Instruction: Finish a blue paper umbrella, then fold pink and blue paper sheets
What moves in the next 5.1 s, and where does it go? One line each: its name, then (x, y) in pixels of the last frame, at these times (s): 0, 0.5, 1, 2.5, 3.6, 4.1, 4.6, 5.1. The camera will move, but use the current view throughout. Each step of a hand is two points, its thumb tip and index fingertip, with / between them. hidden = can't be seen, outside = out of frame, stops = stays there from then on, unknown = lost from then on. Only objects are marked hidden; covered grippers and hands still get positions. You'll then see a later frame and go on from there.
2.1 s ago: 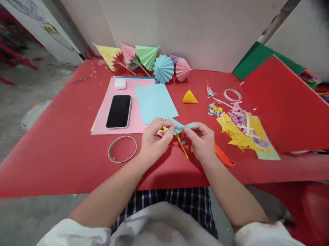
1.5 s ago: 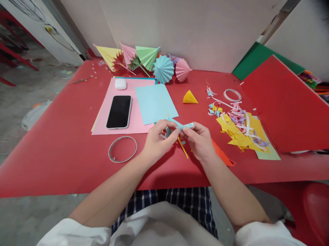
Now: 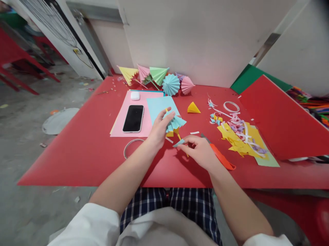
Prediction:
blue paper umbrella with yellow stick: (175, 122) (150, 75) (114, 67) (129, 71) (131, 72) (131, 71) (132, 72) (136, 74)
small light blue paper strip: (179, 143) (163, 121) (167, 96) (166, 95) (165, 97) (164, 98) (164, 100) (167, 100)
left hand: (176, 112)/(172, 108) (162, 63)/(162, 70) (126, 44)/(132, 59) (144, 50)/(141, 57) (145, 52)/(144, 59) (144, 52)/(144, 58) (145, 52)/(144, 58) (148, 55)/(147, 60)
right hand: (179, 145)/(178, 147) (164, 126)/(162, 128) (165, 102)/(161, 100) (164, 101)/(157, 99) (163, 103)/(155, 100) (161, 104)/(154, 100) stops

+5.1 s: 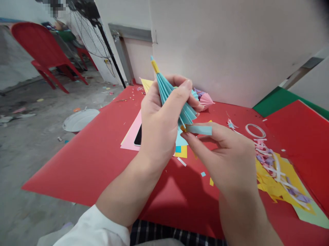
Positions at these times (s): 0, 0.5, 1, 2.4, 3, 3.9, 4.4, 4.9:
blue paper umbrella with yellow stick: (176, 104) (179, 103) (236, 79) (222, 83) (213, 76) (256, 121) (250, 112) (230, 80)
small light blue paper strip: (199, 130) (203, 126) (237, 106) (237, 106) (224, 101) (248, 143) (245, 135) (235, 107)
left hand: (193, 81)/(190, 87) (194, 77)/(193, 83) (201, 100)/(203, 102) (221, 105)/(225, 98) (213, 95)/(216, 96) (240, 136)/(239, 140) (237, 128)/(234, 134) (222, 105)/(223, 106)
right hand: (189, 134)/(183, 130) (191, 132)/(185, 127) (221, 107)/(217, 105) (216, 110)/(212, 108) (234, 100)/(224, 103) (279, 94)/(251, 102) (326, 87)/(271, 85) (230, 111)/(226, 106)

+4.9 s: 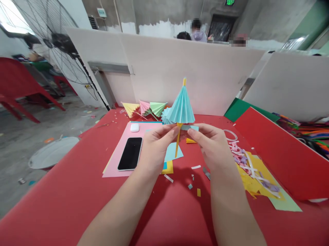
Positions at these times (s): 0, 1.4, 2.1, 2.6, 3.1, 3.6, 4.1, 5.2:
blue paper umbrella with yellow stick: (182, 109) (182, 110) (184, 110) (186, 110) (185, 108) (187, 106) (190, 105) (186, 102)
left hand: (181, 127)/(183, 128) (181, 129)/(183, 128) (177, 134)/(182, 128) (180, 136)/(190, 131) (181, 134)/(182, 126) (182, 134)/(182, 128) (185, 135)/(184, 128) (181, 138)/(186, 129)

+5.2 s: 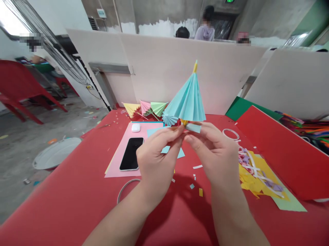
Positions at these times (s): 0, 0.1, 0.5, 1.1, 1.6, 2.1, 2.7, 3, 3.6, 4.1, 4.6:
blue paper umbrella with yellow stick: (188, 102) (190, 104) (168, 100) (161, 104) (164, 102) (179, 108) stops
small light blue paper strip: (193, 128) (195, 127) (190, 124) (183, 121) (178, 118) (191, 126) (189, 128) (191, 128) (190, 130) (184, 130) (185, 131)
left hand: (183, 137)/(187, 129) (183, 137)/(186, 131) (173, 126)/(167, 123) (166, 121)/(166, 122) (169, 122)/(169, 122) (180, 128)/(181, 128) (178, 128)/(179, 127) (179, 130)/(182, 130) (181, 130)/(183, 134) (177, 129)/(181, 129) (179, 133)/(182, 129)
right hand: (188, 136)/(186, 127) (188, 134)/(185, 126) (171, 140)/(172, 130) (169, 141)/(168, 141) (179, 131)/(177, 130) (189, 129)/(185, 128) (186, 132)/(184, 127) (186, 132)/(185, 127) (189, 133)/(184, 129) (185, 136)/(179, 130) (187, 134)/(180, 132)

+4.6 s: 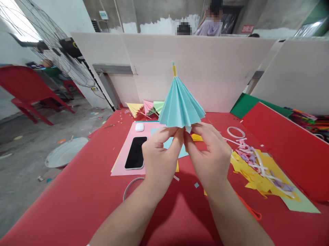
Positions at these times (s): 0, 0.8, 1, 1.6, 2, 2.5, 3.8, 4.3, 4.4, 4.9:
blue paper umbrella with yellow stick: (180, 107) (182, 107) (182, 106) (186, 107) (188, 106) (189, 105) (191, 106) (193, 109) stops
left hand: (183, 131)/(186, 127) (185, 127)/(185, 126) (184, 127)/(185, 128) (184, 132)/(186, 130) (183, 134)/(190, 129) (186, 134)/(189, 129) (186, 128)/(189, 128) (191, 132)/(190, 131) (190, 132)/(190, 131) (186, 129)/(187, 131)
right hand: (190, 133)/(183, 130) (191, 133)/(186, 126) (190, 133)/(187, 128) (190, 135)/(184, 133) (192, 134)/(185, 133) (191, 132)/(188, 129) (193, 132)/(190, 126) (194, 133)/(191, 127) (195, 133)/(191, 129) (193, 131)/(190, 133)

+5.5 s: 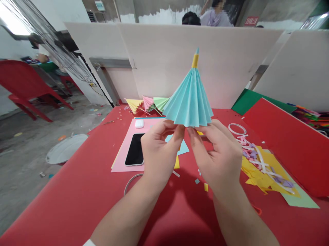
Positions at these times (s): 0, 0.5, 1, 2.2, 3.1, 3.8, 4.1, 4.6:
blue paper umbrella with yellow stick: (190, 102) (194, 101) (195, 99) (192, 97) (196, 97) (205, 96) (205, 95) (209, 93)
small light blue paper strip: hidden hidden hidden (192, 124) (193, 125) (199, 122) (198, 122) (201, 121)
left hand: (184, 125)/(186, 123) (184, 131)/(190, 126) (187, 129)/(189, 124) (194, 128)/(189, 128) (192, 129)/(188, 127) (193, 135)/(197, 124) (192, 135)/(199, 124) (192, 139)/(206, 128)
right hand: (193, 131)/(187, 131) (194, 131)/(188, 134) (196, 130)/(190, 129) (197, 130)/(191, 127) (200, 132)/(193, 128) (203, 128)/(195, 124) (203, 129)/(195, 124) (206, 132)/(196, 121)

